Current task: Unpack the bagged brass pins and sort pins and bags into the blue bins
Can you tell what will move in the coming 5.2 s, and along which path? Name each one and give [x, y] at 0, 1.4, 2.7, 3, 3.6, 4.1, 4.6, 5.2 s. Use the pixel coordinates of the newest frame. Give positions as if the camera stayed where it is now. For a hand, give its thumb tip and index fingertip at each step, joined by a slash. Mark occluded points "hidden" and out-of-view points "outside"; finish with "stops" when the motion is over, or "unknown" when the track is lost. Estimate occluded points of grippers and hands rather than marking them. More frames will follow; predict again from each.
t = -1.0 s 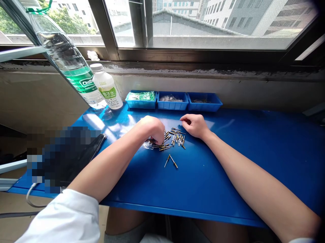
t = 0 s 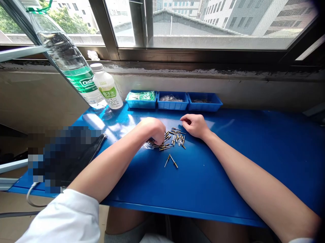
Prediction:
small clear bag of pins: [148, 144] [148, 141] [159, 97] [163, 94] [167, 99] hidden hidden hidden
left hand: [155, 143]/[154, 143] [152, 140]/[150, 143] [154, 101]/[160, 97] [162, 111]/[164, 94] [162, 114]/[164, 98] [158, 111]/[160, 106] [155, 112]/[156, 113] [155, 113]/[157, 114]
right hand: [184, 122]/[180, 122] [184, 122]/[180, 123] [183, 122]/[180, 123] [183, 122]/[179, 123] [184, 121]/[180, 121] [208, 108]/[211, 99] [201, 106]/[202, 100] [189, 106]/[181, 101]

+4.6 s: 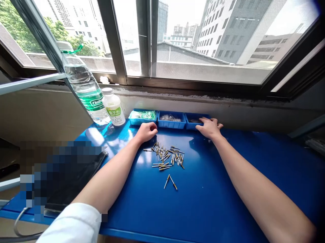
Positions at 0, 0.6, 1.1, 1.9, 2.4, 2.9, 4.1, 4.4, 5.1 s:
clear bag of copper-colored pins: hidden hidden hidden hidden [193, 144] [202, 156] stops
right hand: [198, 126]/[198, 120] [187, 126]/[180, 121] [197, 118]/[199, 118] [200, 115]/[197, 114] [196, 149]/[189, 141] [197, 123]/[201, 120] [206, 125]/[204, 120] [206, 128]/[206, 126] [205, 126]/[205, 124]

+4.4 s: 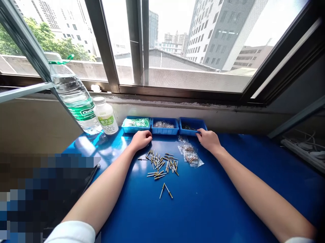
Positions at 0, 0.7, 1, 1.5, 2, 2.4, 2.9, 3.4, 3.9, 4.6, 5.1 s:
small clear bag of brass pins: hidden hidden hidden [186, 150] [185, 142] [183, 140] [174, 124] [170, 124] hidden hidden hidden
right hand: [197, 133]/[197, 130] [196, 131]/[196, 129] [191, 135]/[190, 132] [187, 149]/[185, 145] [189, 138]/[189, 137] [187, 140]/[189, 138] [180, 125]/[178, 123] [176, 125]/[175, 119] [184, 130]/[179, 130] [183, 141]/[184, 137] [184, 138]/[184, 139]

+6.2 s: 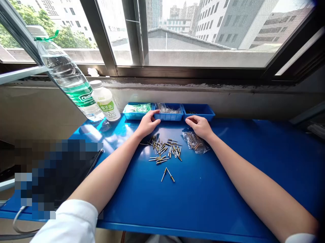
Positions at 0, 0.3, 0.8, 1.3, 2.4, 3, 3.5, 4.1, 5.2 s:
small clear bag of brass pins: [188, 136] [188, 136] [188, 136] [189, 136] [170, 120] [160, 108] [162, 110] hidden hidden
small clear bag of brass pins: hidden hidden hidden hidden [189, 137] [189, 137] [189, 137] [188, 136] [180, 126]
left hand: [160, 120]/[161, 111] [158, 121]/[159, 111] [156, 121]/[157, 116] [156, 121]/[157, 119] [165, 130]/[170, 123] [159, 123]/[159, 111] [159, 121]/[159, 111] [156, 123]/[159, 116] [166, 132]/[172, 129]
right hand: [185, 120]/[185, 120] [187, 120]/[186, 121] [187, 132]/[183, 130] [189, 129]/[189, 129] [184, 121]/[185, 123] [186, 124]/[185, 125] [185, 124]/[185, 125] [189, 134]/[187, 132] [181, 126]/[182, 124]

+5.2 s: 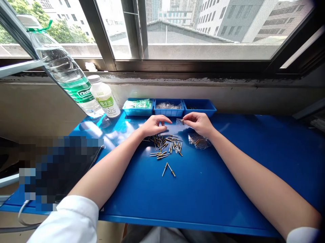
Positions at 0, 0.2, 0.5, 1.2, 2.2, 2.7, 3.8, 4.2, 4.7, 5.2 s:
small clear bag of brass pins: [180, 122] [177, 122] [175, 117] [160, 104] hidden hidden hidden hidden hidden hidden
small clear bag of brass pins: [193, 139] [193, 139] [193, 139] [193, 139] [193, 139] [193, 139] [189, 131] [186, 126] [178, 120] [165, 105]
left hand: [166, 128]/[172, 125] [170, 131]/[176, 126] [170, 125]/[174, 118] [160, 115]/[159, 104] [158, 119]/[160, 118] [158, 121]/[161, 120] [159, 122]/[161, 121] [159, 122]/[161, 121] [168, 128]/[175, 124] [163, 118]/[165, 107]
right hand: [182, 121]/[182, 120] [179, 122]/[180, 121] [183, 119]/[183, 117] [184, 119]/[184, 119] [192, 131]/[191, 131] [191, 137]/[192, 136] [188, 126]/[192, 126] [187, 124]/[187, 123] [184, 120]/[181, 121] [187, 119]/[186, 115]

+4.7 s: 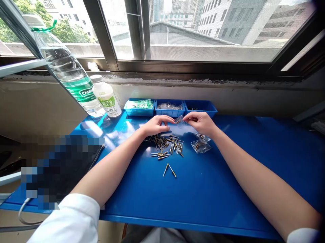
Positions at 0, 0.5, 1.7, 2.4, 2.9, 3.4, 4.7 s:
small clear bag of brass pins: [179, 120] [167, 105] hidden hidden hidden hidden hidden
small clear bag of brass pins: [203, 138] [203, 138] [200, 135] [197, 132] [183, 124] [178, 120] [166, 106]
left hand: [170, 128]/[176, 125] [165, 119]/[166, 107] [157, 118]/[160, 117] [157, 120]/[161, 118] [165, 126]/[170, 124] [171, 128]/[176, 122] [160, 117]/[162, 108]
right hand: [185, 120]/[183, 121] [188, 119]/[187, 116] [200, 134]/[198, 131] [198, 136]/[199, 129] [186, 124]/[189, 122] [183, 123]/[184, 118] [184, 123]/[184, 120]

